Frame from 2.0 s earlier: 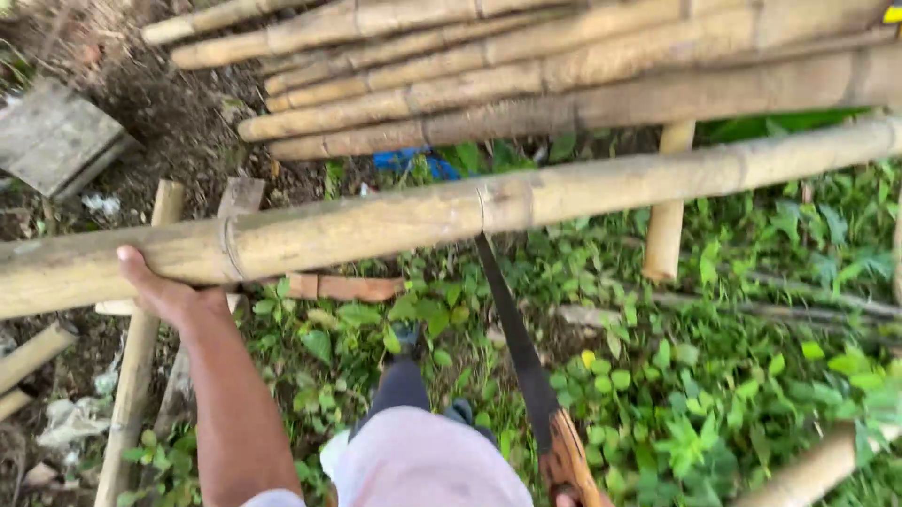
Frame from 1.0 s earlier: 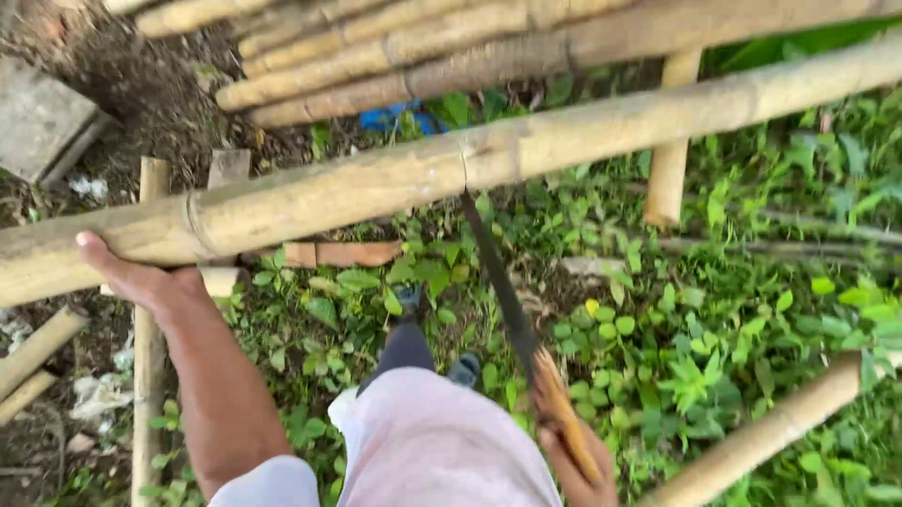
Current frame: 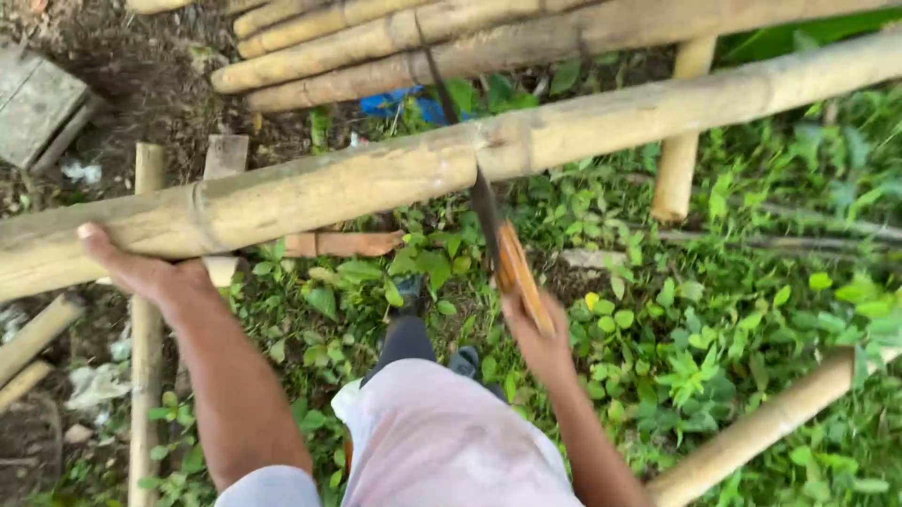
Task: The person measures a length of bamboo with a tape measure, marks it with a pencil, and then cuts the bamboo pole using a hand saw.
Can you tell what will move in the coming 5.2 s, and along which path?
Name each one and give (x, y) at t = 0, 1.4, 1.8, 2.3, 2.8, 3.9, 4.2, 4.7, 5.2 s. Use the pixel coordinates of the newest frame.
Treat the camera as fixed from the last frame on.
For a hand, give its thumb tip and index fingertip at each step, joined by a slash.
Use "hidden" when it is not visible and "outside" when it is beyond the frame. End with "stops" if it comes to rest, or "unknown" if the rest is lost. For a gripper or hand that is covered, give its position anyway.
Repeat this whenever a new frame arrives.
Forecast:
hand saw with wooden handle: (485, 204) (509, 246) (518, 325) (514, 273) (493, 253) (558, 343) (580, 379) (564, 387) (546, 396)
long bamboo pole: (691, 104) (732, 142) (748, 118) (727, 119) (729, 97) (629, 130) stops
shorter bamboo section: (204, 218) (232, 231) (221, 233) (227, 230) (214, 248) (174, 301) (122, 341) outside hidden
left hand: (91, 230)/(112, 237) (135, 237)/(156, 238) (129, 234)/(153, 247) (142, 240)/(167, 249) (137, 242)/(162, 247) (175, 294)/(159, 318) (122, 345)/(105, 352) outside (286, 32)/outside
right hand: (514, 320)/(517, 317) (526, 346)/(531, 339) (536, 424)/(539, 406) (536, 383)/(539, 359) (513, 348)/(518, 344) (569, 382)/(575, 384) (572, 377)/(580, 382) (558, 369)/(567, 378) (530, 416)/(532, 433)

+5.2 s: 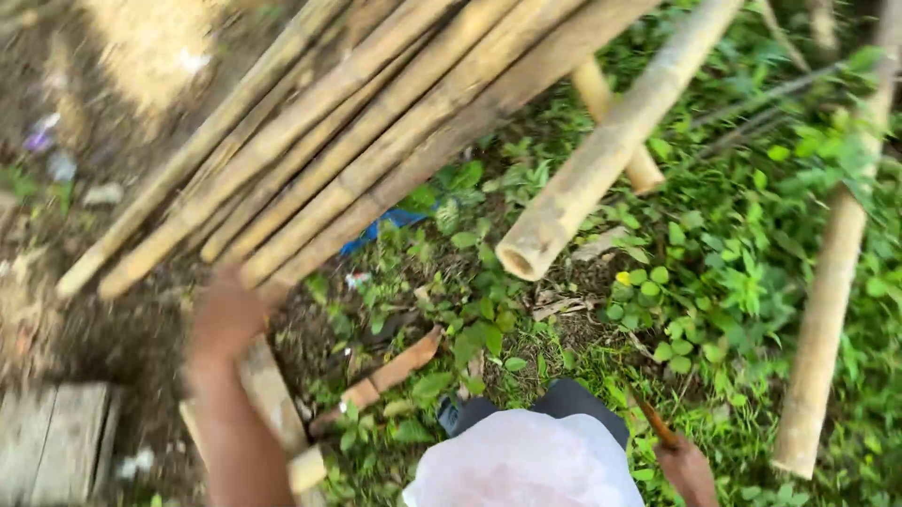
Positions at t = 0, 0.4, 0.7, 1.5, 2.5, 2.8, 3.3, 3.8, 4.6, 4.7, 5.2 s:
hand saw with wooden handle: (648, 413) (700, 476) (725, 339) (805, 240) (848, 140) (894, 50) outside outside outside outside outside
long bamboo pole: (627, 127) (627, 127) (676, 111) (671, 115) (529, 219) (548, 200) stops
yellow and black tape measure: hidden hidden hidden outside outside outside outside outside (632, 40) (603, 75) (597, 119)
left hand: (289, 289)/(251, 262) (504, 265)/(492, 219) (629, 209)/(616, 170) (636, 175)/(615, 181) (369, 371)/(376, 365) (404, 318)/(385, 302) (689, 20)/outside outside (603, 115)/(540, 114) (585, 143)/(528, 145) (579, 177)/(533, 183)
right hand: (649, 440)/(660, 453) (689, 468)/(696, 493) (695, 361)/(696, 375) (769, 305)/(766, 308) (780, 252)/(782, 257) (813, 201)/(817, 215) (833, 28)/(855, 24) outside outside outside outside

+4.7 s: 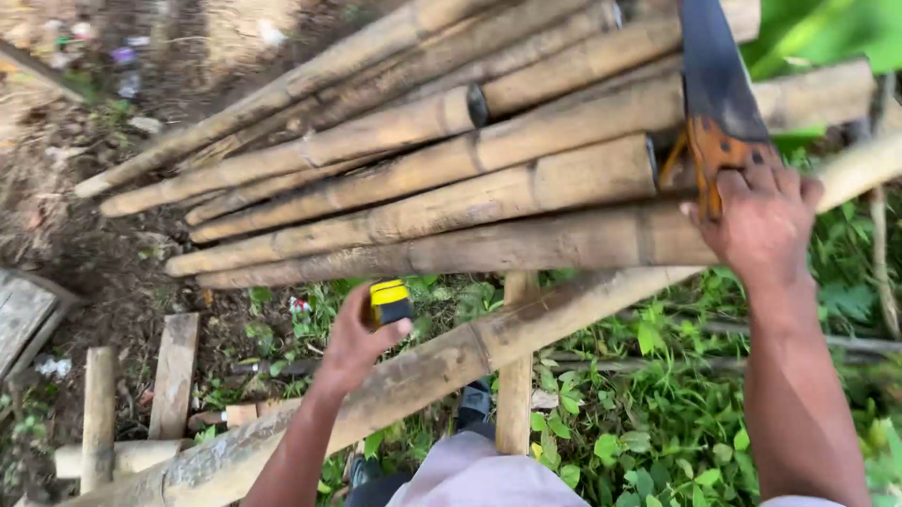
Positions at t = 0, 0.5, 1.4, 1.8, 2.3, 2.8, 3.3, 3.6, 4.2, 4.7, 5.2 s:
hand saw with wooden handle: (722, 99) (678, 60) (678, 60) (678, 60) (678, 60) hidden hidden hidden hidden hidden hidden
yellow and black tape measure: (390, 301) (372, 341) (333, 389) (310, 400) (275, 450) outside outside outside outside (190, 448) (402, 347)
orange pencil: (672, 158) (672, 158) (682, 155) (685, 154) (637, 143) (410, 305) outside outside (145, 451) (319, 341) (498, 271)
left hand: (414, 328)/(386, 286) (392, 360)/(376, 325) (379, 401)/(375, 360) (361, 402)/(365, 361) (352, 407)/(353, 374) (202, 480)/(209, 443) outside outside outside outside (222, 373)/(203, 361)
right hand: (692, 224)/(729, 197) (641, 151)/(649, 146) (683, 129)/(678, 120) (694, 128)/(694, 120) (658, 182)/(658, 156) (236, 486)/(231, 431) outside/(171, 468) (195, 473)/(195, 446) (237, 394)/(229, 419) (364, 304)/(354, 333) (509, 255)/(505, 282)

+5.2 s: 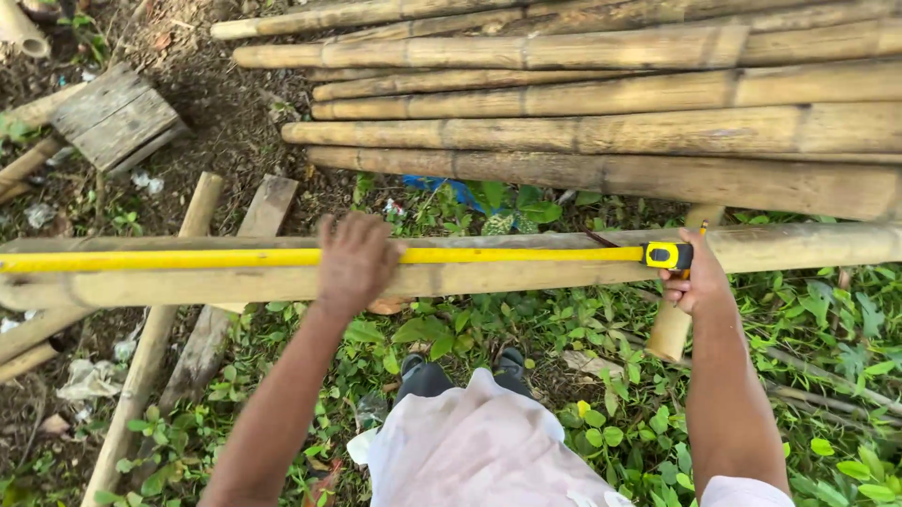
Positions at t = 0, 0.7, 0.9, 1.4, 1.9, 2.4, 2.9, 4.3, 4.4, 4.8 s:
yellow and black tape measure: (667, 255) (672, 232) (650, 238) (645, 244) (638, 241) (633, 244) (631, 243) (628, 225) (622, 221) (611, 230)
orange pencil: (702, 232) (695, 199) (689, 223) (624, 288) (598, 281) (596, 283) (596, 282) (636, 220) (627, 216) (616, 233)
left hand: (400, 246)/(388, 229) (551, 236)/(589, 239) (560, 241)/(599, 250) (554, 248)/(601, 255) (551, 258)/(596, 252) (549, 264)/(593, 254) (549, 265)/(594, 253) (542, 238)/(571, 227) (535, 230)/(544, 218) (502, 239)/(485, 235)
right hand: (684, 228)/(670, 254) (682, 204)/(677, 239) (676, 222)/(684, 240) (613, 275)/(593, 282) (565, 270)/(574, 271) (559, 269)/(568, 267) (558, 268)/(568, 269) (604, 237)/(634, 207) (596, 235)/(626, 205) (579, 248)/(610, 215)

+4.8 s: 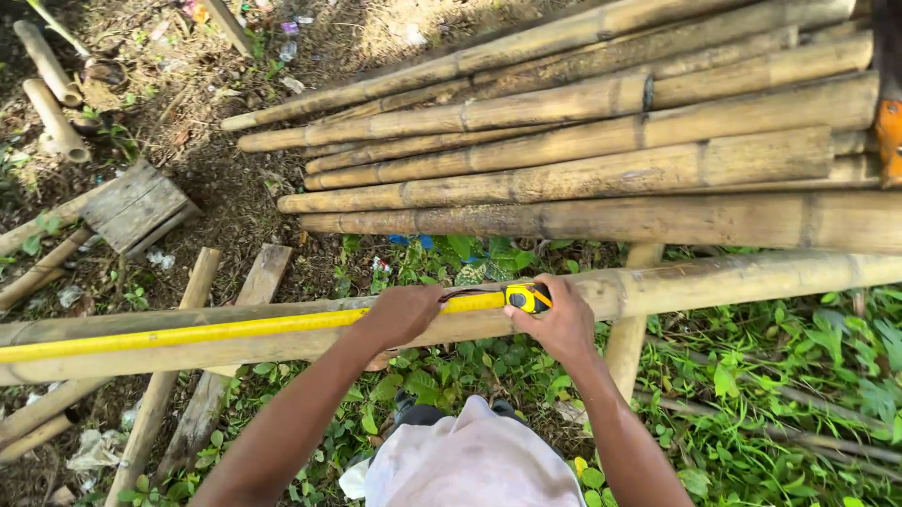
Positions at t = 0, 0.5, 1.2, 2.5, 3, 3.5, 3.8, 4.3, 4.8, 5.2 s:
hand saw with wooden handle: (889, 99) (889, 99) (889, 99) (889, 99) (716, 204) (545, 309) (443, 371) (374, 460) (478, 494) outside
long bamboo pole: (507, 310) (507, 310) (507, 310) (507, 310) (511, 311) (460, 316) (448, 314) (457, 319) (469, 310) (468, 314)
yellow and black tape measure: (527, 297) (468, 308) (555, 313) (768, 198) (768, 198) (768, 198) hidden hidden hidden hidden
orange pencil: (541, 297) (498, 311) (572, 329) (503, 288) (395, 302) (397, 303) (401, 291) (414, 289) (408, 273) (417, 274)
left hand: (440, 305)/(427, 302) (347, 313)/(334, 312) (486, 288)/(480, 280) (503, 277)/(513, 276) (400, 304)/(397, 298) (411, 307)/(402, 298) (426, 303)/(402, 290) (438, 306)/(419, 292) (438, 304)/(416, 277) (443, 300)/(416, 283)
right hand: (508, 312)/(536, 280) (463, 325)/(492, 291) (534, 325)/(571, 305) (546, 321)/(554, 272) unknown

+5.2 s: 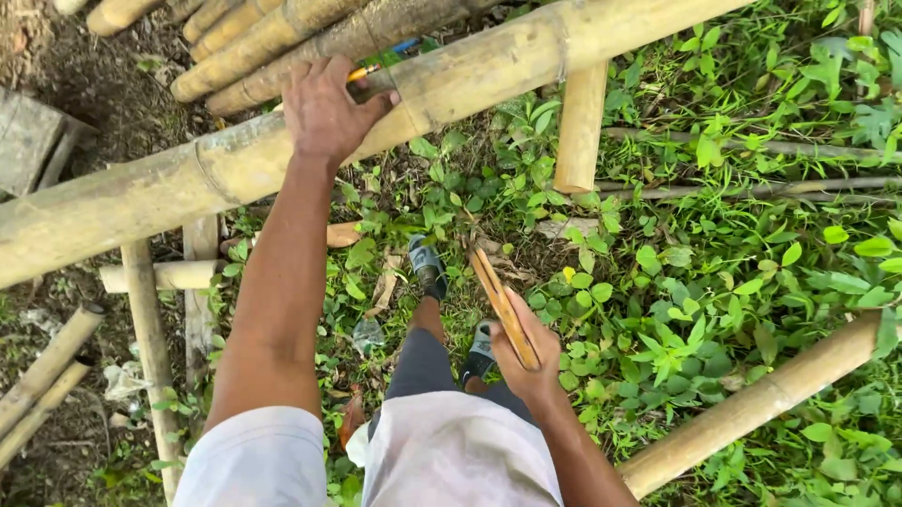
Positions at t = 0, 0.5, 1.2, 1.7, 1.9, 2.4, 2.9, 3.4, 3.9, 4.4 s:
hand saw with wooden handle: (462, 225) (430, 216) (449, 259) (457, 254) (386, 175) (375, 172) (339, 156) (338, 151) (381, 196) (386, 245)
long bamboo pole: (423, 96) (419, 84) (422, 105) (422, 82) (431, 96) (432, 107) (424, 91) (413, 81) (407, 85) (410, 92)
orange pencil: (352, 76) (341, 70) (325, 97) (316, 70) (328, 87) (335, 98) (323, 86) (320, 75) (317, 71) (323, 79)
left hand: (394, 101)/(356, 90) (391, 101)/(352, 82) (335, 96)/(322, 98) (325, 79)/(304, 59) (332, 86)/(305, 60) (341, 88)/(314, 75) (323, 72)/(309, 71) (334, 78)/(318, 82) (332, 78)/(316, 93) (332, 83)/(319, 90)
right hand: (497, 328)/(513, 290) (499, 319)/(515, 283) (528, 369)/(546, 334) (525, 368)/(545, 333) (490, 287)/(506, 248) (481, 276)/(499, 235) (484, 272)/(499, 233) (494, 271)/(510, 233) (508, 295)/(524, 258) (510, 277)/(527, 238)

